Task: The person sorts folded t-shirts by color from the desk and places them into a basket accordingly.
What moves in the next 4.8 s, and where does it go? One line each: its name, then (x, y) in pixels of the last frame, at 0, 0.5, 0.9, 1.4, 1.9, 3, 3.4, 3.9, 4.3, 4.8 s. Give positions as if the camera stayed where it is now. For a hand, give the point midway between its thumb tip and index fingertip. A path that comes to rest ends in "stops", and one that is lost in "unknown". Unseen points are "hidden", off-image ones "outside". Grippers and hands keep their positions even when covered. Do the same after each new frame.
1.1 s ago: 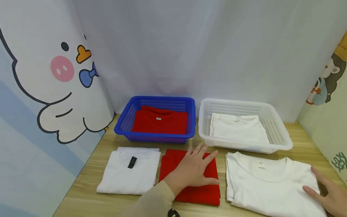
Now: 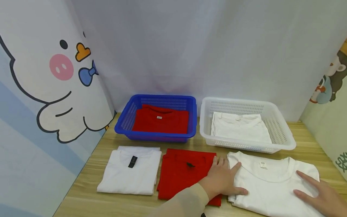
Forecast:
folded cream-white t-shirt with white label: (274, 184) (274, 184) (276, 185) (276, 184) (276, 184) (284, 172) (274, 148) (258, 119) (253, 115) (246, 120)
left hand: (239, 173) (240, 175) (242, 175) (239, 173) (243, 175) (240, 157) (231, 136) (223, 110) (222, 106) (223, 111)
right hand: (287, 176) (286, 177) (285, 177) (285, 176) (286, 176) (303, 157) (292, 137) (273, 112) (265, 107) (255, 112)

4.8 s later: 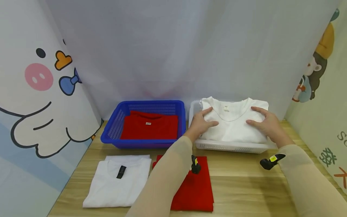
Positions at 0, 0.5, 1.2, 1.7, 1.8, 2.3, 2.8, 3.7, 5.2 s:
left hand: (211, 114) (211, 114) (210, 114) (210, 110) (210, 109) (185, 113) (162, 140) (160, 163) (177, 176)
right hand: (242, 113) (240, 116) (239, 117) (241, 115) (242, 115) (249, 119) (246, 136) (214, 160) (196, 177)

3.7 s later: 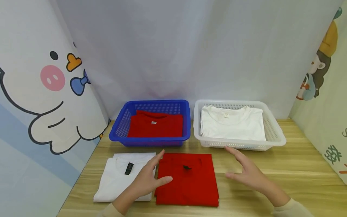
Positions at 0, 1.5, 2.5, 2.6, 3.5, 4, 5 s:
folded red t-shirt with black label: (188, 178) (192, 179) (192, 180) (193, 181) (193, 170) (187, 152) (158, 116)
left hand: (167, 160) (182, 173) (177, 170) (177, 171) (173, 160) (166, 144) (144, 110)
right hand: (219, 157) (201, 174) (200, 169) (201, 168) (204, 158) (199, 142) (170, 109)

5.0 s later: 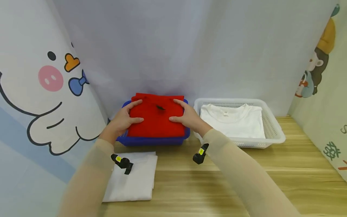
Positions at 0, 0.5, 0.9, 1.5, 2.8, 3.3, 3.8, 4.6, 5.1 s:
folded red t-shirt with black label: (158, 116) (154, 118) (153, 120) (152, 122) (151, 125) stops
left hand: (144, 109) (141, 112) (141, 116) (139, 117) (141, 115) (141, 113) (136, 115) (118, 151) (115, 163)
right hand: (169, 108) (164, 111) (162, 114) (162, 117) (159, 117) (160, 114) (164, 116) (162, 160) (152, 167)

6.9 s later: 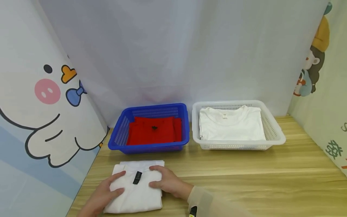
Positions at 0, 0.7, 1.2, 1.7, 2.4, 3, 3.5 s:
folded white t-shirt with black label: (136, 186) (142, 184) (161, 172) (198, 143) (228, 119) (229, 122) (230, 123)
left hand: (127, 175) (131, 172) (146, 163) (178, 136) (206, 113) (210, 117) (212, 117)
right hand: (149, 172) (155, 169) (174, 159) (207, 131) (234, 108) (235, 112) (234, 113)

